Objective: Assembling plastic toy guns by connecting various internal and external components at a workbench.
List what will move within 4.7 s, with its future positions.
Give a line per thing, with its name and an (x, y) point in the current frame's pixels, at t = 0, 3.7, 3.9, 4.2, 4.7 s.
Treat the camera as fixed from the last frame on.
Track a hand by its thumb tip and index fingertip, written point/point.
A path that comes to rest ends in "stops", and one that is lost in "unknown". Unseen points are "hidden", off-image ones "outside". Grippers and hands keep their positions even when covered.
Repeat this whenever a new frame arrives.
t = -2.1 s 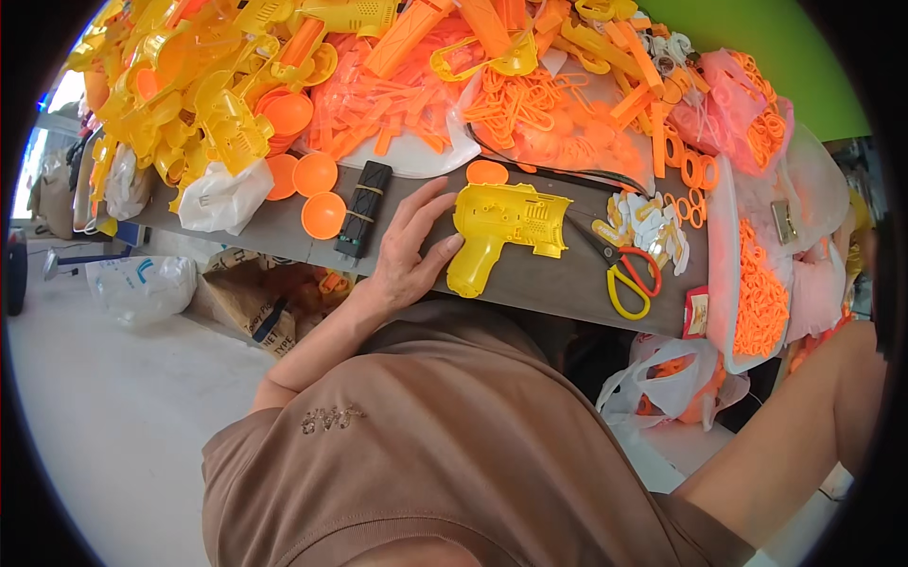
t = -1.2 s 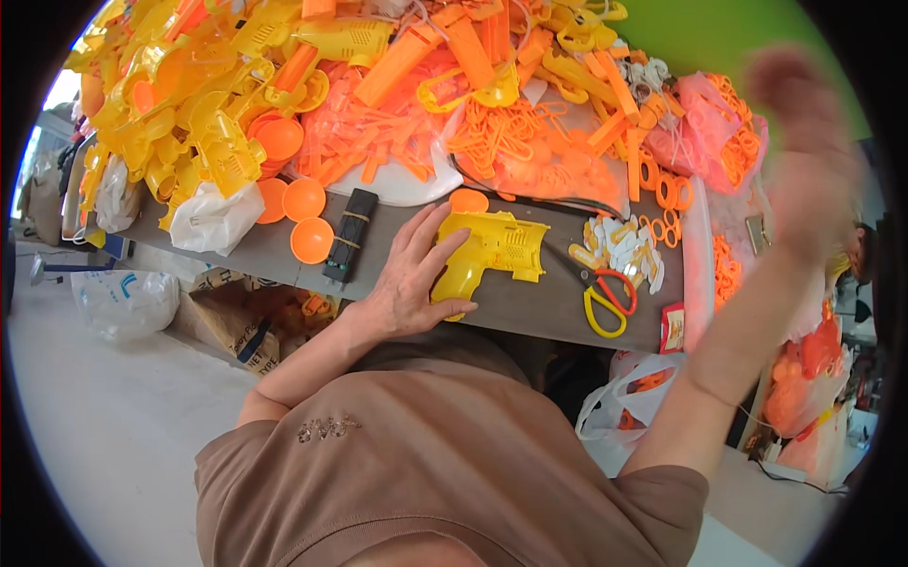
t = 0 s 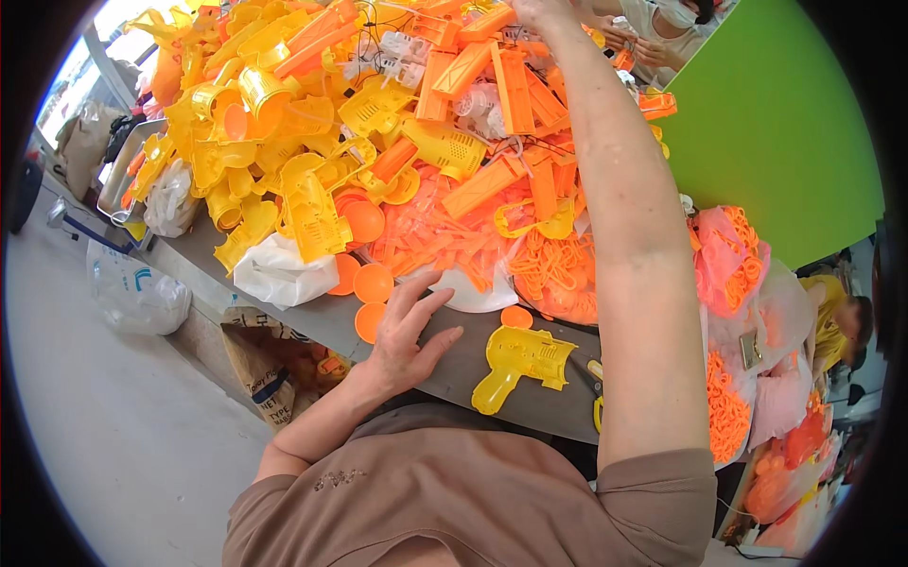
white motor mechanism with tube: hidden (694, 231) (663, 289) (712, 437) (718, 437)
orange wired battery compartment: hidden (748, 298) (707, 360) (725, 460) (730, 460)
bunch of yellow gun shells: hidden (150, 238) (126, 196) (639, 217) (694, 214)
left hand: (453, 332)/(445, 292) (150, 245)/(146, 242) (148, 187)/(136, 184) (643, 164)/(641, 147) (717, 189)/(716, 159)
right hand: (498, 8)/(509, 5) (821, 213)/(810, 181) (784, 278)/(781, 246) (778, 447)/(783, 434) (770, 438)/(774, 432)

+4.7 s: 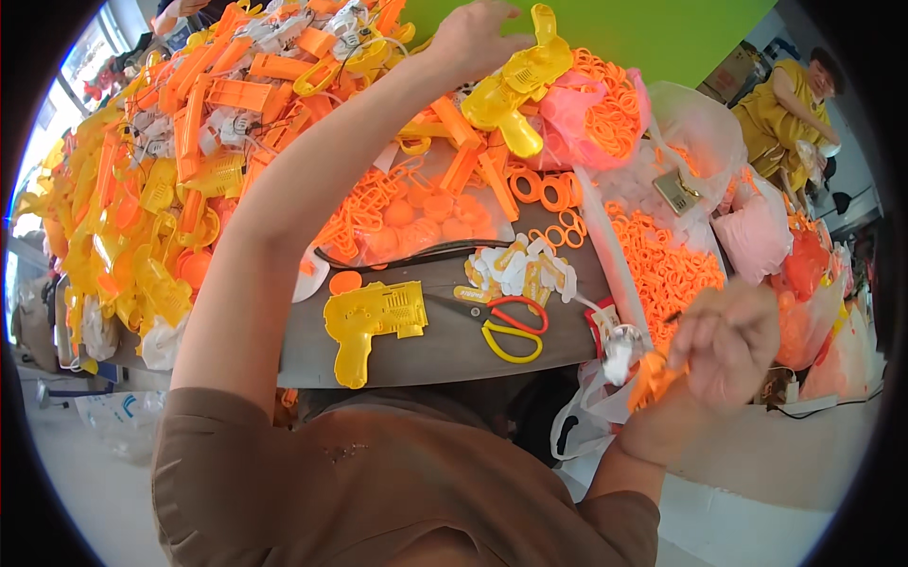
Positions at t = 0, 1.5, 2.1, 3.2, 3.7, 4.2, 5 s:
white motor mechanism with tube: (620, 350) (257, 191) (331, 107) (344, 90) (315, 31) (390, 219) (372, 274)
orange wired battery compartment: (655, 380) (383, 272) (347, 279) (399, 222) hidden hidden (363, 229)
bunch of yellow gun shells: (516, 82) (482, 108) stops
left hand: (526, 41)/(514, 12) (275, 208)/(269, 141) (331, 170)/(331, 109) (332, 149)/(296, 104) (352, 46)/(350, 56) (385, 247)/(384, 222) (377, 297)/(364, 277)
right hand: (722, 329)/(725, 317) (391, 135)/(371, 121) (377, 149)/(351, 152) (360, 84)/(359, 89) (394, 21)/(384, 24) (412, 261)/(404, 249) (399, 310)/(409, 316)

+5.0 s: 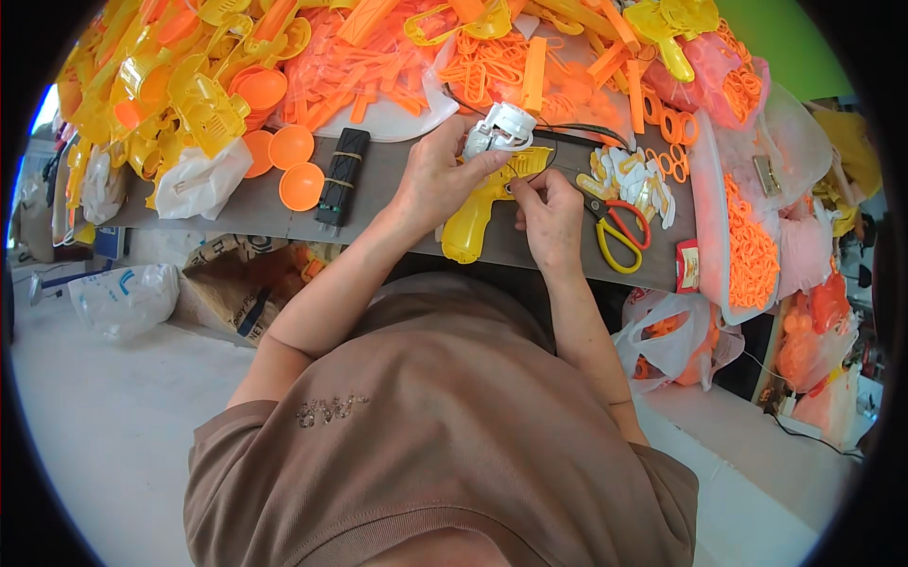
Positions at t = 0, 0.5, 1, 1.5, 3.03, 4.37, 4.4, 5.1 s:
yellow toy gun shell half: (480, 201) (481, 208) (482, 221) (494, 187) stops
white motor mechanism with tube: (499, 132) (510, 140) (519, 149) (530, 144) (545, 157) (522, 162) (522, 162) (514, 164)
orange wired battery compartment: (535, 74) (535, 74) (535, 74) (535, 74) (535, 74) (445, 185) (445, 184) (440, 165)
left hand: (503, 157)/(485, 134) (512, 164)/(492, 144) (522, 175)/(499, 151) (521, 168)/(509, 136) (486, 149)/(514, 134) (452, 199)/(467, 166) (453, 197)/(465, 167) (451, 178)/(443, 149)
right hand: (512, 181)/(519, 191) (519, 186)/(530, 193) (517, 189)/(522, 180) (517, 208)/(531, 181) (577, 158)/(568, 137) (543, 165)/(547, 147) (543, 165)/(547, 147) (531, 168)/(539, 149)

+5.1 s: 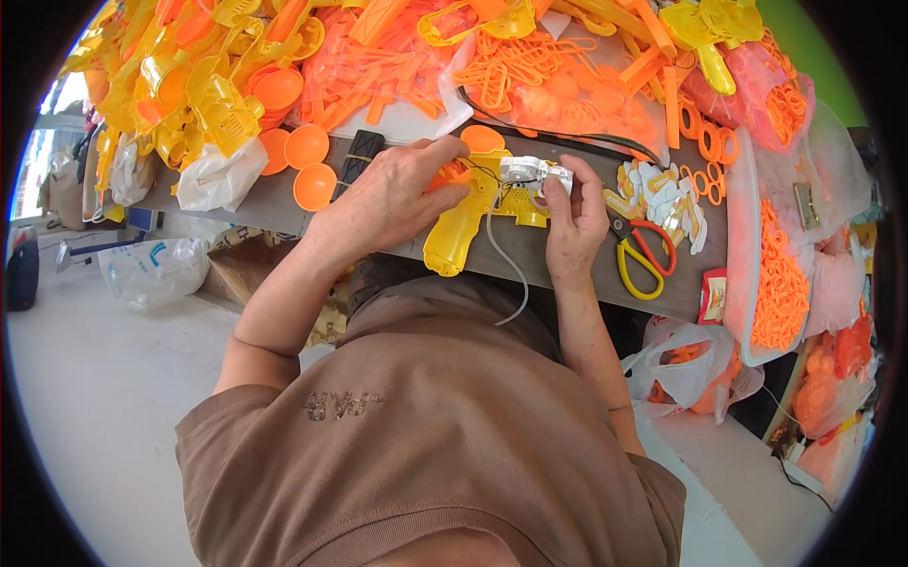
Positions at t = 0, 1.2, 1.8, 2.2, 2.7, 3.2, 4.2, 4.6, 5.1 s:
yellow toy gun shell half: (480, 196) (480, 196) (480, 196) (480, 196) (480, 196) (480, 196) (480, 196) (525, 188) (493, 166)
white motor mechanism with tube: (533, 174) (540, 171) (540, 163) (532, 169) (525, 168) (514, 163) (512, 187) (507, 197) (480, 127)
orange wired battery compartment: (445, 176) (468, 215) (472, 210) (440, 251) (440, 251) (440, 251) (440, 251) (425, 258) (448, 212)
left hand: (460, 188)/(456, 156) (485, 177)/(475, 157) (479, 181)/(485, 152) (503, 177)/(504, 154) (493, 176)/(484, 170) (492, 190)/(493, 184) (473, 184)/(510, 151) (469, 183)/(506, 155) (472, 162)/(481, 107)
right hand: (551, 180)/(561, 159) (559, 176)/(564, 160) (568, 165)/(566, 155) (539, 161)/(535, 150) (520, 168)/(519, 144) (511, 159)/(515, 134) (533, 225)/(545, 149) (518, 233)/(521, 148) (504, 187)/(529, 101)

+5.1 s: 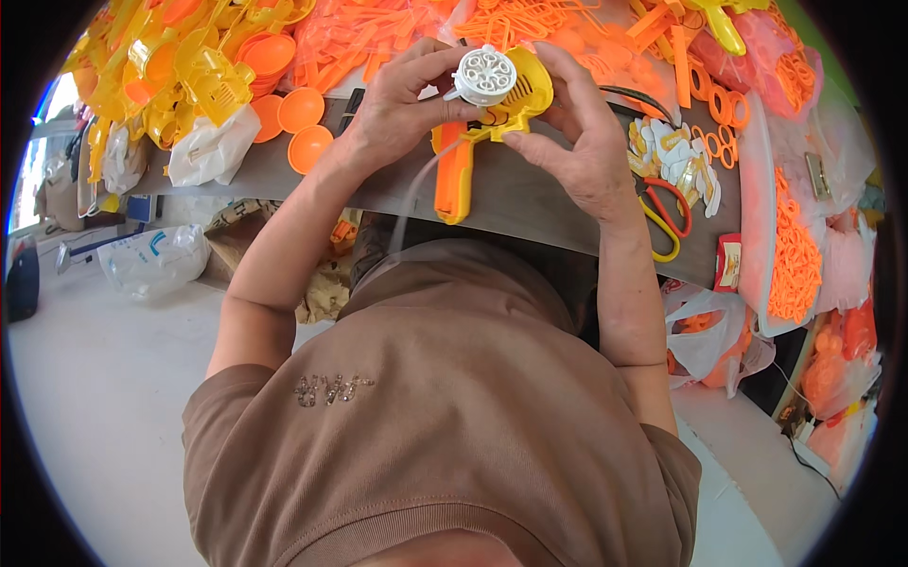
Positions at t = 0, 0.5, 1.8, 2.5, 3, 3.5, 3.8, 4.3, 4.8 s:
yellow toy gun shell half: (499, 116) (479, 120) stops
white motor mechanism with tube: (484, 78) (489, 79) (541, 111) stops
orange wired battery compartment: (453, 163) (445, 168) (474, 142) stops
red and yellow handled scissors: (657, 207) (657, 207) (657, 207) (657, 207) (643, 192) (651, 265) (545, 323) (531, 315) (531, 308)
left hand: (476, 115)/(484, 58) (473, 115)/(481, 57) (464, 188)/(440, 181) (508, 244)/(492, 245) (501, 268)/(499, 241) (500, 267)/(517, 244) (497, 272)/(519, 245) (497, 270)/(519, 246) (506, 271)/(525, 245)
right hand: (511, 138)/(535, 49) (497, 130)/(525, 48) (520, 180)/(522, 150) (526, 174)/(522, 144) (664, 224)/(666, 189) (640, 278)/(659, 228) (532, 344)/(539, 280) (517, 338)/(521, 281) (514, 321)/(519, 280)

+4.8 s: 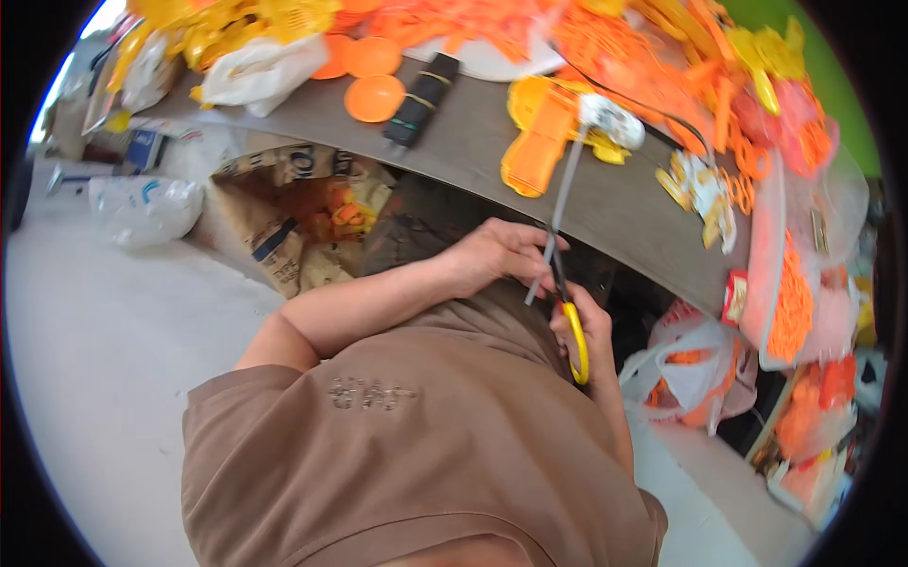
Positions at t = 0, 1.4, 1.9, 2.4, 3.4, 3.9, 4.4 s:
red and yellow handled scissors: (567, 309) (697, 225) stops
translucent white round cap: hidden hidden hidden hidden (664, 197) (653, 202) (644, 195)
left hand: (546, 268)/(563, 249) (482, 177)/(509, 154) (591, 225)/(602, 213) (608, 226)/(616, 217) (638, 192)/(636, 185) (634, 191)/(630, 186) (627, 185)/(628, 184)
right hand: (545, 321)/(548, 285) (542, 243)/(560, 230) (637, 231)/(647, 226) (776, 206)/(779, 208) (666, 194)/(659, 172) (654, 198)/(647, 172) (655, 186)/(653, 167)

